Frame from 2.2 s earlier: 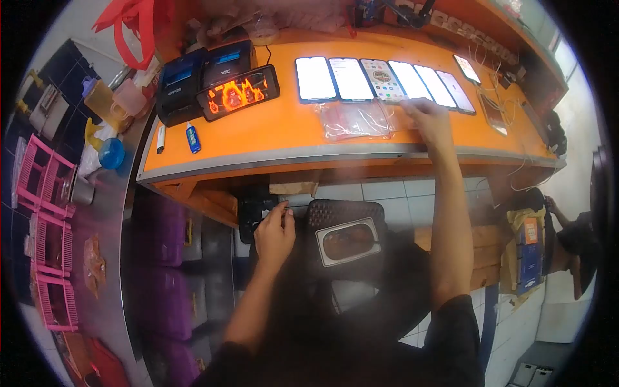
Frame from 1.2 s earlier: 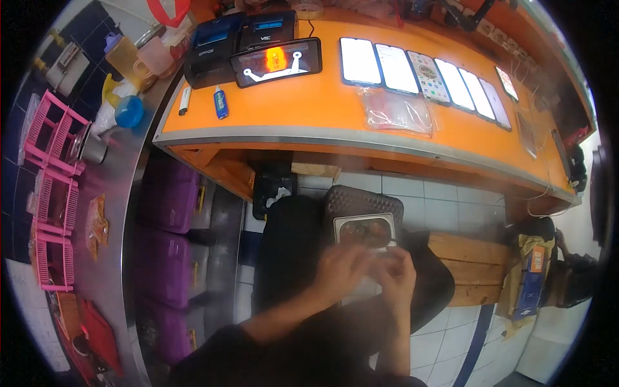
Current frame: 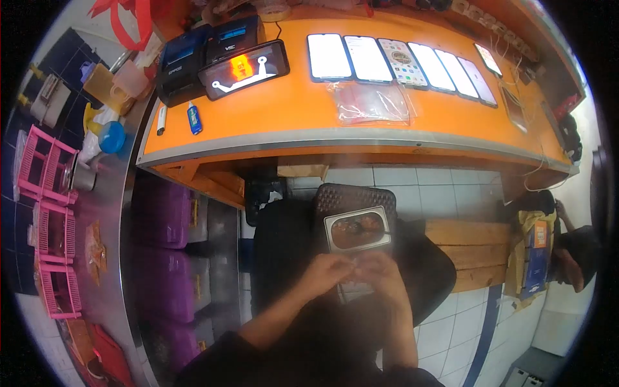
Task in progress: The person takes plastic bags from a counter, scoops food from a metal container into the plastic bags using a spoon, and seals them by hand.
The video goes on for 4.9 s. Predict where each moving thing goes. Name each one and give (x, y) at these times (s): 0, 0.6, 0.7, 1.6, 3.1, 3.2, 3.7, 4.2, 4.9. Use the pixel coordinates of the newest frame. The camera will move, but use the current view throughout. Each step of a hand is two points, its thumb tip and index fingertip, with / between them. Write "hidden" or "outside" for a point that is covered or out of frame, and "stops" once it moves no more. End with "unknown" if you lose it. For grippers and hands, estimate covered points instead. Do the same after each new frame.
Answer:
small clear plastic bag: (355, 265) (361, 265) (361, 266) (369, 262) (365, 256) (365, 255) (367, 258) (374, 251) (368, 269)
left hand: (351, 264)/(353, 265) (354, 265)/(353, 260) (355, 266)/(353, 263) (360, 257)/(357, 257) (357, 257)/(351, 256) (353, 249)/(348, 246) (358, 259)/(355, 251) (357, 255)/(355, 245) (366, 266)/(364, 251)
right hand: (358, 268)/(363, 255) (361, 267)/(368, 248) (359, 269)/(365, 249) (371, 254)/(376, 248) (369, 253)/(376, 246) (359, 259)/(373, 244) (369, 249)/(387, 241) (374, 249)/(390, 237) (380, 253)/(399, 239)

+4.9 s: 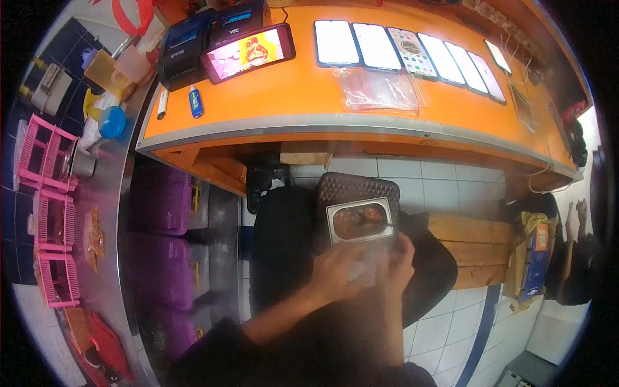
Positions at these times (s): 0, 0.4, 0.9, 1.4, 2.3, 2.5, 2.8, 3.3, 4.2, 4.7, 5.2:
small clear plastic bag: (369, 261) (370, 255) (370, 257) (368, 256) (365, 253) (362, 253) stops
left hand: (368, 259)/(367, 243) (344, 232)/(341, 246) (360, 250)/(360, 256) (361, 245)/(356, 252) (359, 238)/(362, 244) (354, 234)/(354, 244) (357, 236)/(350, 239) (356, 239)/(353, 247) (347, 226)/(353, 234) (349, 227)/(353, 236) (350, 233)/(344, 228)
right hand: (383, 246)/(402, 232) (384, 250)/(405, 232) (377, 258)/(394, 236) (372, 261)/(385, 240) (372, 254)/(369, 243) (367, 260)/(367, 241) (366, 261)/(368, 240) (379, 261)/(378, 240) (380, 252)/(389, 235) (371, 255)/(373, 244) (376, 254)/(380, 251)

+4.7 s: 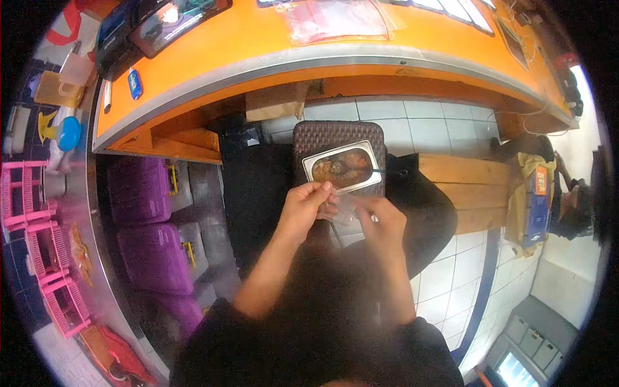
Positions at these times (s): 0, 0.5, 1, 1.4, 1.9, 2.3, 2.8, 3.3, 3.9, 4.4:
small clear plastic bag: (342, 208) (344, 205) (352, 210) (353, 208) (352, 209) (350, 208) (347, 215) (281, 179) (284, 185) (284, 185)
long-handled dark spoon: (369, 170) (369, 170) (369, 170) (369, 170) (369, 170) (369, 170) (369, 170) (369, 170) (331, 188) (337, 194)
left hand: (327, 180)/(333, 190) (327, 188)/(321, 182) (340, 202)/(335, 197) (339, 200)/(335, 201) (344, 200)/(336, 197) (332, 187)/(335, 205) (337, 189)/(341, 199) (261, 145)/(272, 149) (264, 147)/(275, 154) (268, 151)/(276, 158)
right hand: (357, 209)/(357, 197) (362, 208)/(366, 204) (357, 209)/(365, 212) (358, 205)/(366, 210) (368, 201)/(375, 205) (364, 206)/(374, 210) (358, 214)/(367, 212) (396, 178)/(395, 172) (337, 201)/(333, 193) (348, 219)/(338, 213)

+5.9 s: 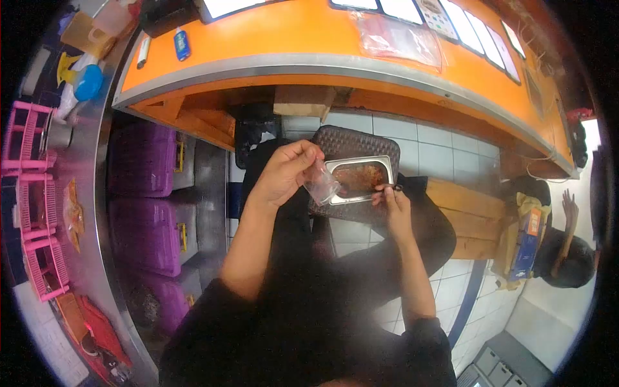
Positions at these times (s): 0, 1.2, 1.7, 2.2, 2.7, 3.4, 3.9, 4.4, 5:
small clear plastic bag: (321, 183) (323, 176) (328, 188) (336, 178) (347, 178) (354, 180) stops
long-handled dark spoon: (371, 189) (367, 189) (375, 192) (388, 188) (386, 188) (386, 192) (385, 198) (381, 198) (402, 194)
left hand: (310, 145)/(318, 154) (314, 143)/(321, 153) (320, 155)/(327, 164) (321, 158)/(327, 165) (338, 159)/(341, 168) (352, 168)/(355, 173) (348, 163)/(354, 167) stops
right hand: (390, 185)/(377, 186) (386, 190)/(376, 189) (402, 192)/(390, 191) (415, 193)/(405, 189) (414, 188)/(404, 186) (412, 195)/(403, 190) (400, 208)/(395, 202) (398, 219)/(396, 214) (430, 215)/(423, 206)

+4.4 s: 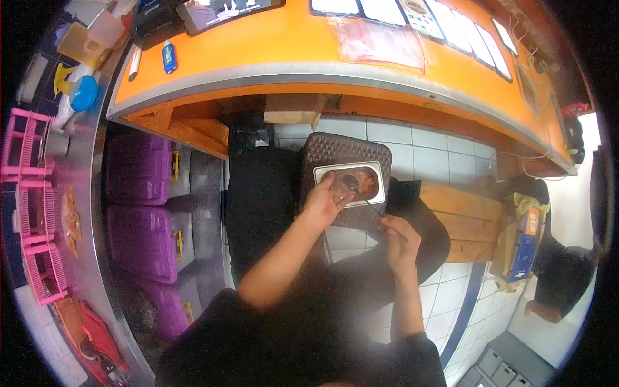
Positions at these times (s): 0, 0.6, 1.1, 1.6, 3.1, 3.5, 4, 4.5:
small clear plastic bag: (343, 189) (343, 187) (341, 180) (341, 182) (350, 191) (351, 189) (348, 188) (312, 179)
long-handled dark spoon: (369, 204) (391, 200) (378, 201) (391, 202) (390, 214) (386, 213) (391, 208) (366, 192)
left hand: (332, 173)/(338, 174) (334, 170)/(341, 173) (329, 162)/(340, 164) (325, 165)/(335, 169) (339, 171)/(353, 174) (337, 168)/(351, 172) (334, 171)/(349, 174) (293, 160)/(310, 162)
right hand: (386, 224)/(384, 219) (420, 219)/(412, 211) (409, 214)/(400, 209) (424, 218)/(413, 210) (413, 238)/(406, 226) (400, 240)/(398, 231) (425, 230)/(418, 218) (377, 199)/(372, 196)

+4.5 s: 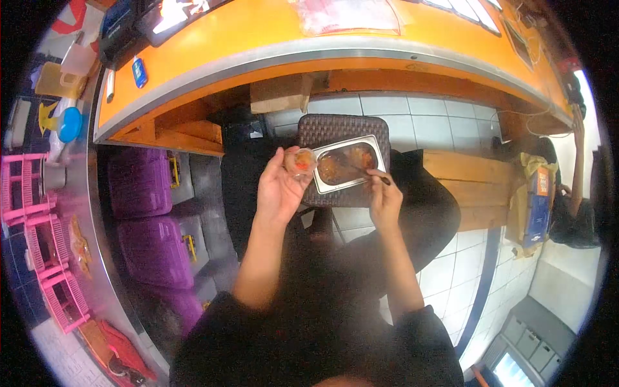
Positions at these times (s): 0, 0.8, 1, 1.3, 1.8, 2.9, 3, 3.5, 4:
small clear plastic bag: (301, 164) (305, 164) (312, 168) (338, 169) (344, 169) (327, 176) (325, 175) (345, 185) (341, 192)
long-handled dark spoon: (362, 169) (371, 169) (385, 170) (370, 183) (355, 201) (367, 168) stops
left hand: (279, 147)/(297, 147) (285, 149)/(302, 149) (293, 151)/(308, 152) (322, 150)/(335, 151) (326, 152)/(344, 149) (310, 159)/(322, 159) (309, 161)/(321, 159) (330, 174)/(339, 167) (333, 180)/(337, 173)
right hand: (374, 175)/(369, 172) (404, 169)/(392, 166) (423, 175)/(411, 170) (405, 197)/(398, 190) (386, 235)/(389, 221) (383, 165)/(380, 166) (373, 174)/(379, 181) (359, 185)/(349, 185) (354, 187)/(351, 188)

